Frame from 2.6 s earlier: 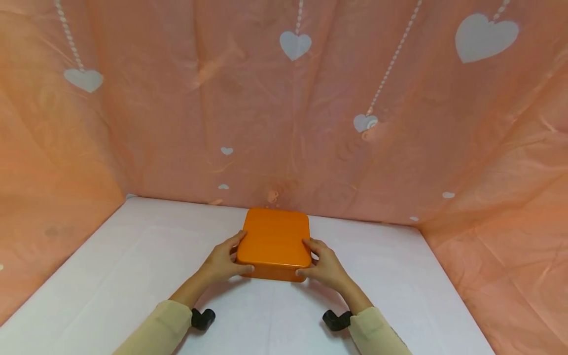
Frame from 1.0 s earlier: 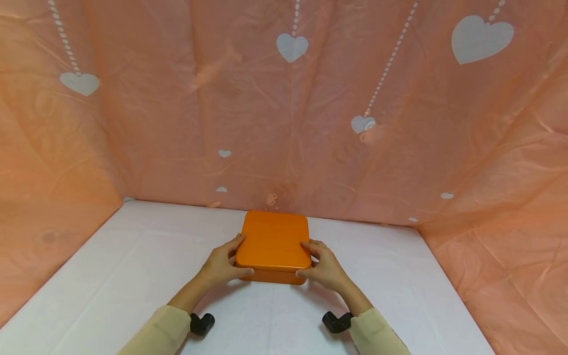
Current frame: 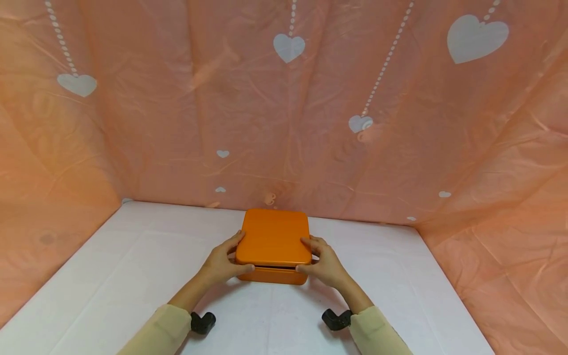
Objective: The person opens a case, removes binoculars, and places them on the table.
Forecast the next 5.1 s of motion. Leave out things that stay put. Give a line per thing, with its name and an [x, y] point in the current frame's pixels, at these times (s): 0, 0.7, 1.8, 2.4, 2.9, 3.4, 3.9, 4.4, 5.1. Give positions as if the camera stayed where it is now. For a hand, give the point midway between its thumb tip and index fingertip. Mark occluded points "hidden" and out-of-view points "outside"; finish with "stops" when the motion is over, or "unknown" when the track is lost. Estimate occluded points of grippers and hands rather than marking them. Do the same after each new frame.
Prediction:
orange square case lid: [274, 237] [270, 231] [235, 231] [214, 237] [203, 243] [191, 250] [186, 255] [183, 259] [181, 269]
left hand: [246, 248] [239, 243] [204, 250] [181, 256] [169, 259] [157, 265] [151, 270] [146, 274] [146, 285]
right hand: [295, 253] [290, 248] [262, 246] [241, 252] [232, 257] [220, 263] [213, 267] [210, 272] [207, 281]

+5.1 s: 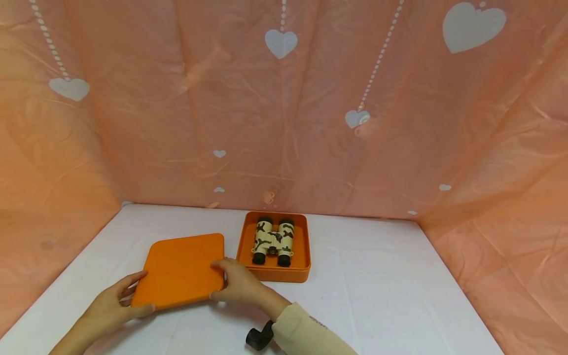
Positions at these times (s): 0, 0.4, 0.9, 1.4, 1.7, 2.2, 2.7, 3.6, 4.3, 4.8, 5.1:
left hand: [146, 288] [146, 290] [150, 294] [151, 285] [157, 274] [180, 264] [202, 254] [228, 249] [241, 248] stops
right hand: [207, 282] [207, 287] [210, 289] [206, 288] [211, 286] [241, 272] [262, 259] [272, 241] stops

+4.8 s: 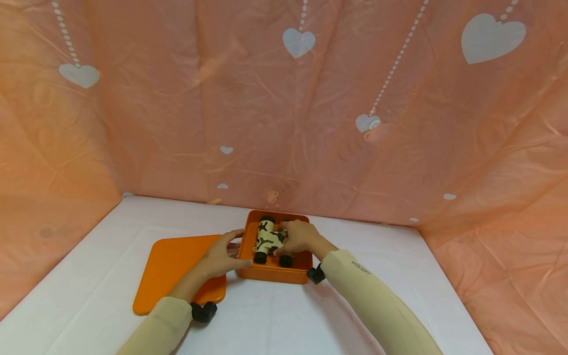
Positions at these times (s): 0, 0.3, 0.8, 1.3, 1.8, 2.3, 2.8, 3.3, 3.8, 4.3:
camouflage binoculars: [274, 240] [275, 240] [274, 240] [274, 240] [274, 238] [274, 236] [280, 231] [292, 229] [304, 228] [318, 228]
right hand: [272, 241] [271, 241] [270, 242] [270, 241] [269, 240] [269, 238] [276, 235] [287, 231] [299, 230] [313, 230]

